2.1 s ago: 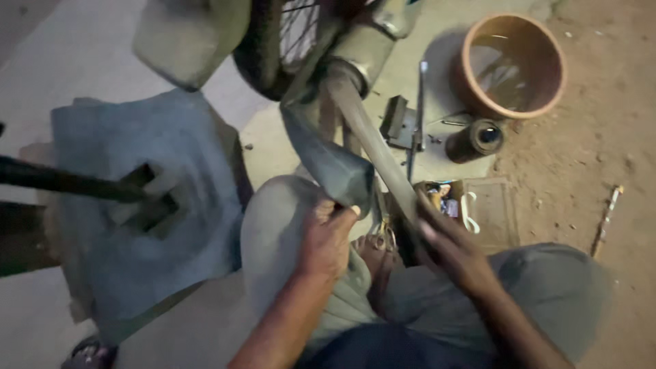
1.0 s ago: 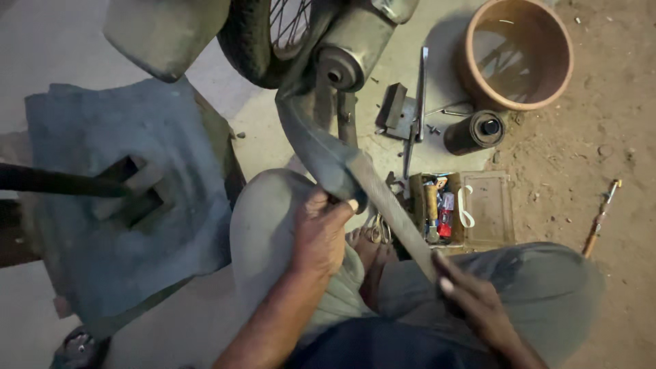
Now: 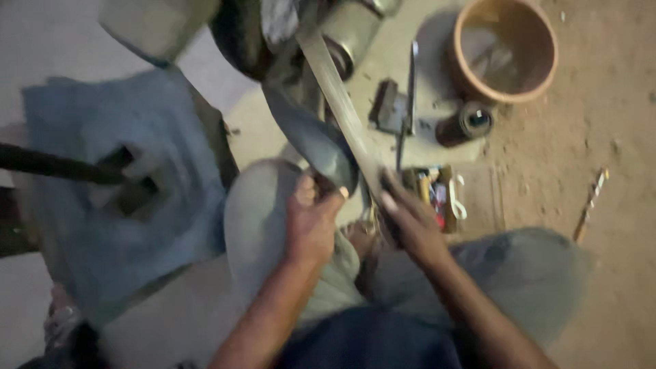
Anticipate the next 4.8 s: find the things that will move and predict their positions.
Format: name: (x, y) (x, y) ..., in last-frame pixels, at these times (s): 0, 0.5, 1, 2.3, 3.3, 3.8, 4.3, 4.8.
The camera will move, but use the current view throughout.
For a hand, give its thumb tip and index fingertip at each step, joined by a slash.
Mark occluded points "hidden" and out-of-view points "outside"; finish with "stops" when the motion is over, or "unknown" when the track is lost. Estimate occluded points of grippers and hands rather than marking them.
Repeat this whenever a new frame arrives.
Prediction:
long flat metal rasp: (346, 121) (351, 85) (328, 88) (369, 169) (351, 96) (332, 98) (336, 129) (352, 167)
left hand: (344, 189)/(338, 169) (346, 196)/(343, 181) (348, 196)/(346, 179) (346, 195)/(334, 164) (350, 198)/(348, 180) (350, 199)/(351, 181) (351, 201)/(354, 188) (350, 201)/(352, 184)
right hand: (392, 206)/(393, 179) (391, 194)/(393, 166) (376, 195)/(379, 169) (412, 238)/(413, 208) (389, 189)/(391, 161) (378, 196)/(378, 168) (376, 219)/(378, 191) (392, 250)/(393, 225)

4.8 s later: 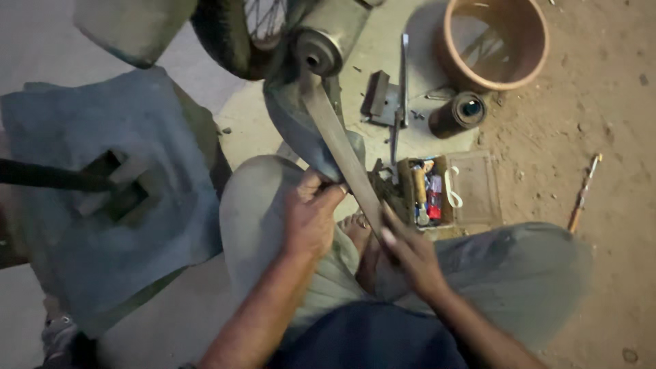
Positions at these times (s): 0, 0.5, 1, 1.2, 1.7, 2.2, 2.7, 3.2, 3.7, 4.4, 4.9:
long flat metal rasp: (345, 156) (363, 198) (377, 208) (331, 101) (350, 149) (369, 194) (379, 199) (366, 148) (350, 89) (358, 143) (343, 80)
left hand: (344, 188)/(345, 171) (342, 190)/(342, 170) (340, 194)/(339, 176) (345, 195)/(349, 179) (347, 194)/(352, 180) (341, 192)/(343, 173) (341, 190)/(338, 171) (338, 188)/(335, 169) (341, 189)/(340, 168) (338, 186)/(333, 166) (341, 189)/(341, 168)
right hand: (389, 238)/(389, 212) (397, 259)/(398, 229) (408, 263)/(407, 234) (371, 197)/(374, 170) (385, 230)/(389, 203) (400, 250)/(400, 225) (415, 254)/(412, 228) (411, 221)/(410, 195) (392, 183)/(391, 155) (407, 214)/(403, 187) (390, 175)/(392, 148)

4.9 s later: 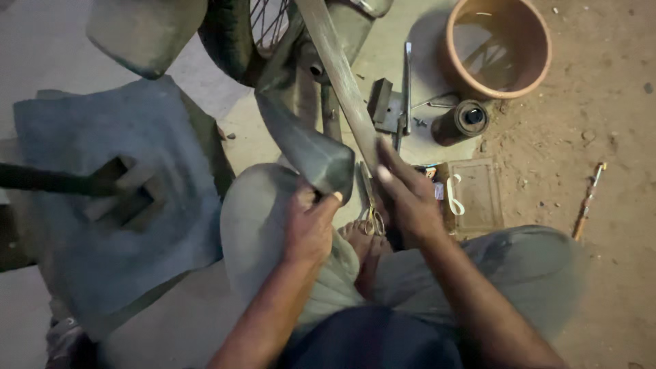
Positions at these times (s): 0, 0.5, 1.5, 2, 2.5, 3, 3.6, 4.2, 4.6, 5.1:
black rubber inner tube: (303, 147) (305, 147) (300, 145) (301, 144) (303, 150) (306, 154) (303, 156) (305, 158) stops
long flat metal rasp: (344, 87) (333, 89) (353, 177) (374, 208) (374, 172) (353, 110) (352, 110) (352, 96) (338, 129) (383, 155)
left hand: (341, 194)/(341, 174) (341, 199)/(340, 174) (339, 197)/(339, 168) (338, 199)/(339, 174) (336, 201)/(334, 177) (337, 202)/(341, 183) (338, 204)/(340, 187) (340, 205)/(342, 189) (351, 208)/(355, 196) (351, 215)/(352, 190)
right hand: (390, 181)/(392, 154) (372, 181)/(370, 153) (391, 248)/(391, 218) (420, 263)/(415, 235) (419, 238)/(418, 210) (392, 208)/(398, 188) (401, 194)/(398, 165) (396, 186)/(395, 161) (390, 216)/(390, 188) (373, 190)/(378, 192)

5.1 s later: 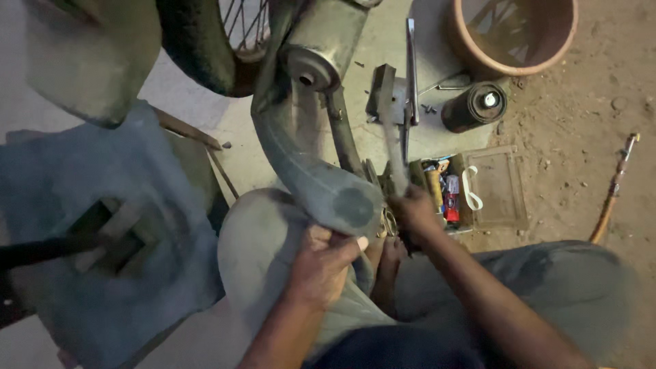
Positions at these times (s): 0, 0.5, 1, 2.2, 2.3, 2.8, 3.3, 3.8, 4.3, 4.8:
black rubber inner tube: (308, 184) (290, 180) (286, 182) (259, 201) (259, 200) (267, 201) (269, 197) (320, 170) stops
long flat metal rasp: (393, 154) (345, 166) (354, 177) stops
brass-handled scissors: (384, 210) (384, 210) (384, 210) (384, 210) (384, 210) (384, 210) (384, 210) (384, 210) (381, 208) (377, 199)
small round black cap: (490, 99) (490, 99) (490, 99) (521, 99) (521, 103) (502, 109) (504, 110) (494, 118) stops
left hand: (363, 242)/(361, 212) (333, 242)/(333, 218) (319, 246)/(321, 224) (286, 249)/(284, 240) (286, 246)/(285, 238) (377, 226)/(372, 221) (371, 221)/(367, 217) (323, 227)/(329, 214) (330, 217)/(341, 186) (325, 212)/(336, 175)
right hand: (385, 193)/(390, 195) (349, 181)/(357, 174) (477, 104)/(496, 93) (506, 106)/(523, 97) (506, 111)/(522, 101) (482, 119)/(493, 106) (488, 119)/(501, 97) (457, 164)/(456, 156) (374, 177)/(387, 162) (371, 170)/(372, 167)

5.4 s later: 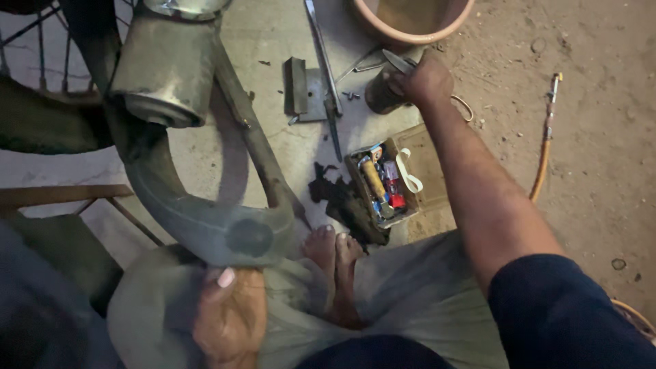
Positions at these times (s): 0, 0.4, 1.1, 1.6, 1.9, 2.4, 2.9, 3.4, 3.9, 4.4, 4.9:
brass-handled scissors: (425, 82) (401, 107) (428, 150) (412, 160) (410, 159) (430, 145) (429, 144) (427, 142) (425, 150) (400, 162) (328, 203)
left hand: (220, 279)/(232, 234) (226, 284)/(234, 240) (222, 276)/(233, 256) (225, 277)/(234, 232) (225, 280)/(235, 238) (223, 272)/(231, 231) (222, 274)/(234, 228) (219, 278)/(228, 243) (217, 267)/(230, 242) (226, 277)/(234, 237) (230, 269)/(242, 232)
right hand: (384, 76)/(420, 62) (367, 111)/(396, 71) (402, 155)/(419, 147) (392, 165)/(392, 160) (379, 156)/(379, 154) (420, 126)/(424, 140) (414, 127)/(418, 141) (411, 126)/(414, 138) (408, 123)/(408, 136) (390, 151)/(390, 161) (355, 139)/(361, 119)

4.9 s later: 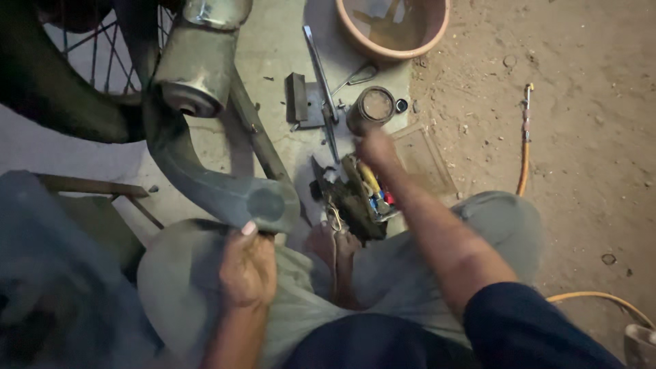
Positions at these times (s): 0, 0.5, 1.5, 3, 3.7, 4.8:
round tin lid: (377, 104) (371, 103) (395, 69) (418, 154) stops
thin dark metal spatula: (330, 135) (330, 135) (330, 135) (329, 129) (321, 101) (436, 57)
left hand: (246, 230)/(255, 201) (246, 235)/(254, 210) (244, 232)/(244, 194) (240, 242)/(242, 209) (246, 234)/(253, 205) (223, 216)/(248, 193)
right hand: (350, 140)/(354, 123) (381, 126)/(360, 94) (411, 51)/(396, 57) (310, 161)/(320, 144) (320, 101)/(320, 106) (449, 75)/(446, 58)

